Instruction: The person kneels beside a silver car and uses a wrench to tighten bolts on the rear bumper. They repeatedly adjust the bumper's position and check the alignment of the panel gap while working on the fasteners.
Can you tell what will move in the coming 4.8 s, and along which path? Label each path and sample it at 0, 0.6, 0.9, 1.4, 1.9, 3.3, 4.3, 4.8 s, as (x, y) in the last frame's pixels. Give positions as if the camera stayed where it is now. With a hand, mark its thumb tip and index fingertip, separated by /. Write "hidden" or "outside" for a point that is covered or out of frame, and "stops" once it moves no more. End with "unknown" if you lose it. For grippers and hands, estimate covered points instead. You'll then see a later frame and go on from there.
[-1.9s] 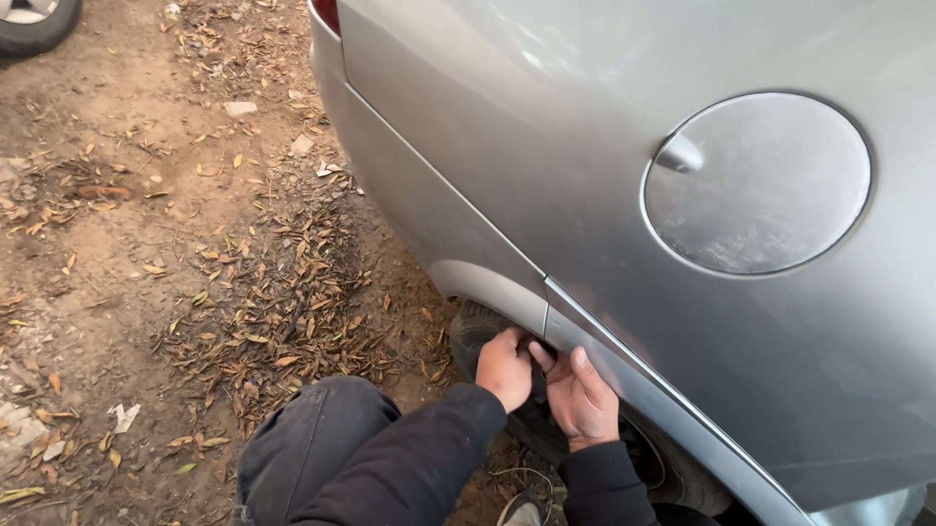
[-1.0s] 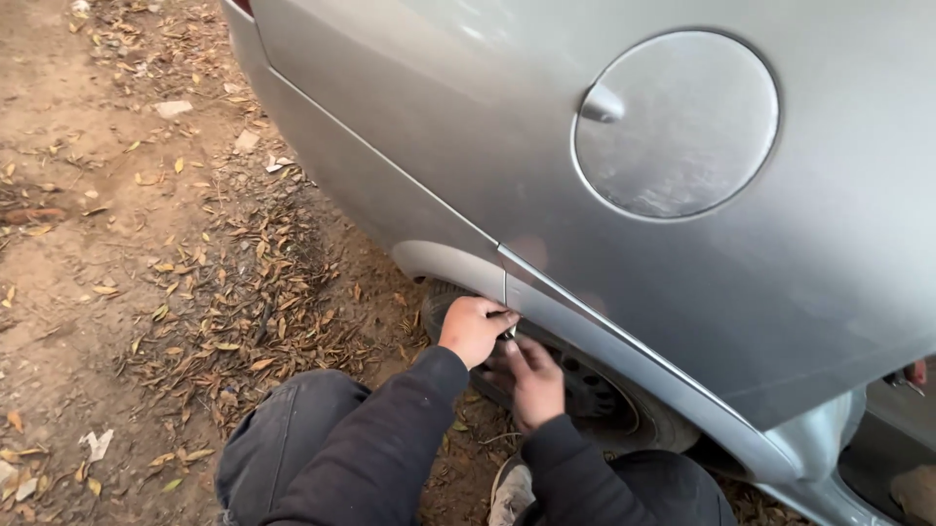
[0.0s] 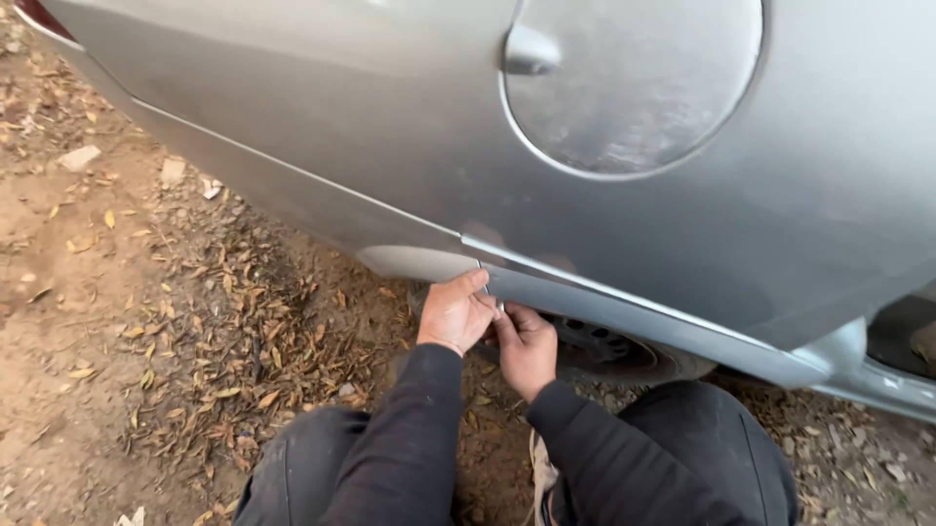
small silver wrench: (499, 308) (525, 316) (551, 319) (529, 318) (509, 316) (512, 314) (562, 329) (551, 328)
left hand: (478, 276)/(479, 260) (476, 280)/(473, 256) (479, 279)/(476, 261) (481, 282)/(475, 262) (478, 285)/(474, 272) (463, 285)/(465, 268) (475, 273)/(461, 255) (472, 268)/(466, 256)
right hand: (497, 314)/(492, 311) (528, 317)/(521, 316) (561, 307)/(549, 306) (545, 317)/(536, 315) (512, 326)/(500, 325) (512, 319)/(508, 315) (564, 333)/(563, 332) (557, 333)/(554, 331)

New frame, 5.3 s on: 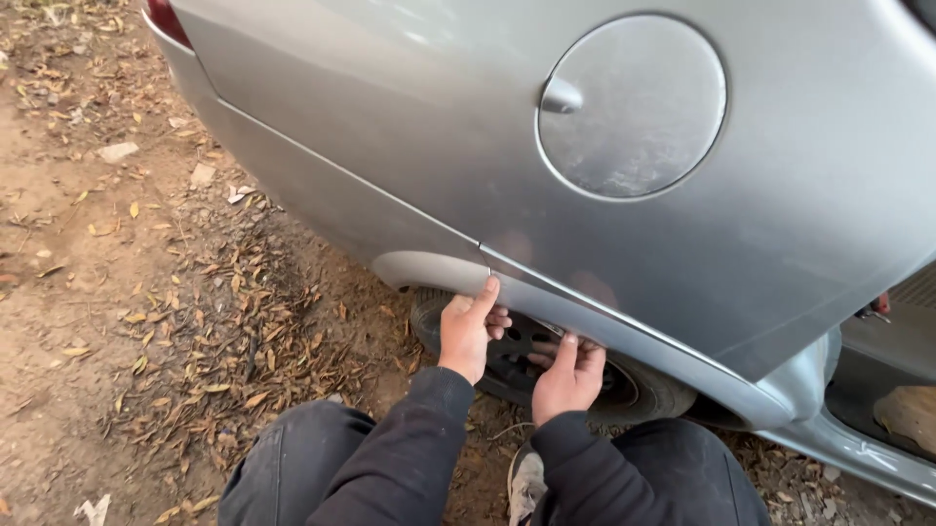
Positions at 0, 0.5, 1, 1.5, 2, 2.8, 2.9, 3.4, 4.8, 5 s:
small silver wrench: (553, 329) (512, 333) (432, 312) (422, 292) (437, 300) (520, 340) (514, 354) (528, 324) (505, 320) (506, 322)
left hand: (490, 280)/(494, 292) (493, 325)/(506, 344) (399, 296)/(488, 295) (410, 285)/(495, 274) (430, 303)/(473, 289) (509, 347)/(499, 357) (510, 352)/(497, 355) (501, 303)/(493, 294) (500, 295)/(502, 283) (499, 296)/(503, 288)
right hand: (572, 335)/(570, 332) (524, 361)/(528, 361) (435, 368)/(461, 334) (420, 359)/(439, 341) (428, 355)/(454, 321) (528, 342)/(520, 350) (528, 347)/(520, 355) (529, 337)/(523, 338) (506, 330)/(500, 331) (504, 331)/(501, 329)

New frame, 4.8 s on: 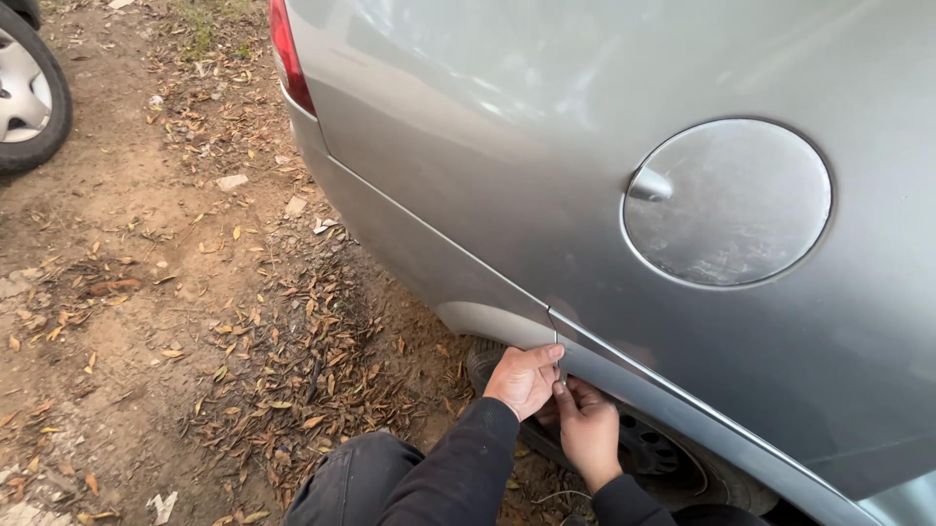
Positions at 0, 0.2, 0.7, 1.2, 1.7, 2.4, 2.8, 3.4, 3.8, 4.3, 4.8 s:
left hand: (558, 351)/(561, 339) (556, 352)/(560, 343) (553, 348)/(555, 336) (549, 344)/(556, 346) (557, 380)/(563, 370) (559, 366)/(564, 369) (559, 364)/(564, 366) (557, 359)/(553, 359) (550, 357)/(550, 362) (541, 358)/(544, 356) (584, 384)/(585, 382)
right hand: (559, 386)/(552, 386) (557, 386)/(553, 384) (602, 394)/(595, 394) (554, 389)/(548, 391) (551, 387)/(552, 384) (596, 371)/(601, 346) (590, 372)/(601, 344) (598, 367)/(596, 332) (604, 371)/(599, 334) (609, 369)/(599, 333) (615, 374)/(621, 346)

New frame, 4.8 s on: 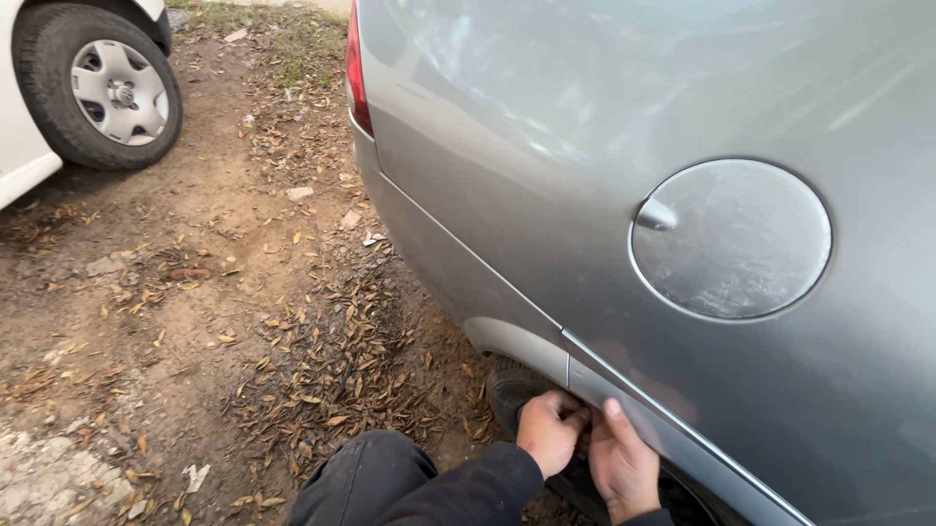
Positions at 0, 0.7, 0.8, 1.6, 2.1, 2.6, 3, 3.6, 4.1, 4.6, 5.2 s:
small silver wrench: hidden (601, 429) (604, 433) (513, 403) (550, 390) hidden hidden hidden hidden hidden hidden
left hand: (585, 412)/(587, 410) (600, 420)/(604, 416) (598, 418)/(603, 415) (528, 421)/(527, 426) (552, 399)/(551, 392) (559, 398)/(562, 394) (555, 387)/(561, 381) (547, 371)/(544, 372) (560, 392)/(566, 401) (560, 394)/(564, 392) (559, 394)/(561, 394)
right hand: (615, 404)/(626, 378) (626, 435)/(625, 425) (623, 434)/(620, 424) (592, 392)/(603, 366) (579, 394)/(596, 373) (590, 402)/(610, 376) (586, 399)/(599, 368) (592, 395)/(600, 366) (594, 396)/(601, 367) (595, 397)/(596, 362) (587, 396)/(592, 360)

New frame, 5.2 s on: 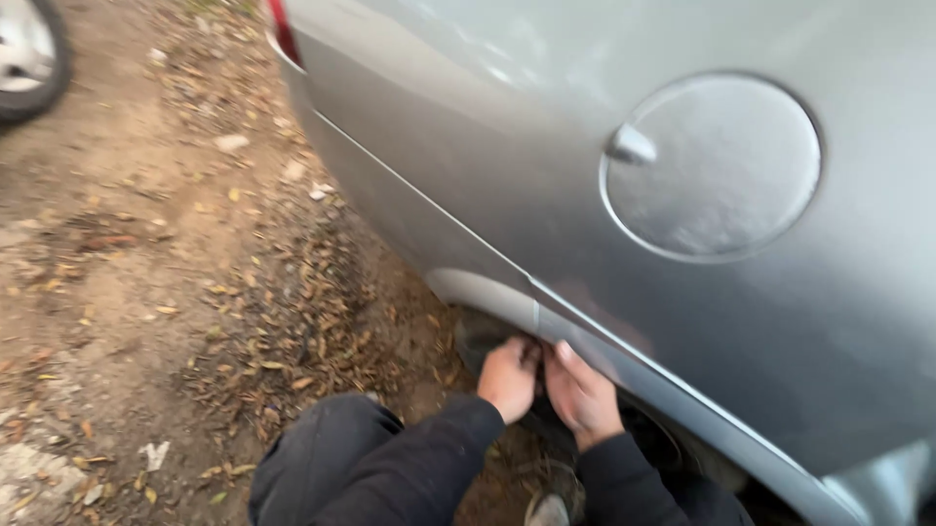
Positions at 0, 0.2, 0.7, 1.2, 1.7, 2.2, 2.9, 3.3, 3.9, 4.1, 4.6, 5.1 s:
small silver wrench: hidden hidden (560, 363) (577, 373) hidden hidden hidden hidden hidden hidden hidden hidden
left hand: (536, 346)/(537, 345) (541, 348)/(545, 344) (557, 357)/(561, 358) (568, 364)/(573, 361) (510, 339)/(515, 334) (511, 328)/(517, 336) (497, 314)/(493, 314) (494, 314)/(498, 318) (494, 312)/(498, 307) (493, 320)/(501, 316) (493, 325)/(500, 327) (497, 326)/(502, 330)
right hand: (565, 346)/(566, 309) (559, 355)/(565, 336) (577, 370)/(565, 366) (592, 374)/(586, 367) (546, 368)/(557, 321) (550, 336)/(557, 307) (554, 337)/(553, 303) stops

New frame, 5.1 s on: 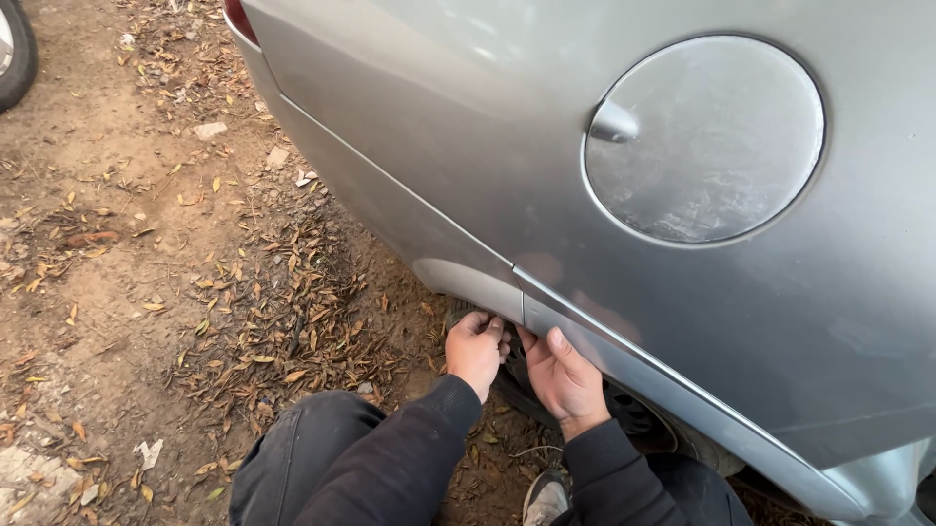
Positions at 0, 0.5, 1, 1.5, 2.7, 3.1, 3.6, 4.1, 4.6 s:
small silver wrench: hidden hidden hidden hidden (568, 358) (571, 360) (574, 363) (571, 363) (545, 376)
left hand: (499, 319)/(504, 323) (502, 323)/(508, 326) (504, 324)/(511, 328) (524, 338)/(532, 337) (562, 351)/(563, 353) (571, 366)/(565, 362) (524, 295)/(510, 332) (521, 283)/(506, 332) (529, 285)/(516, 336)
right hand: (555, 328)/(551, 295) (552, 330)/(549, 302) (554, 333)/(554, 299) (555, 334)/(561, 294) (572, 368)/(581, 356) (588, 367)/(586, 357) (582, 379)/(579, 379) (582, 381)/(580, 379) (602, 376)/(598, 368)

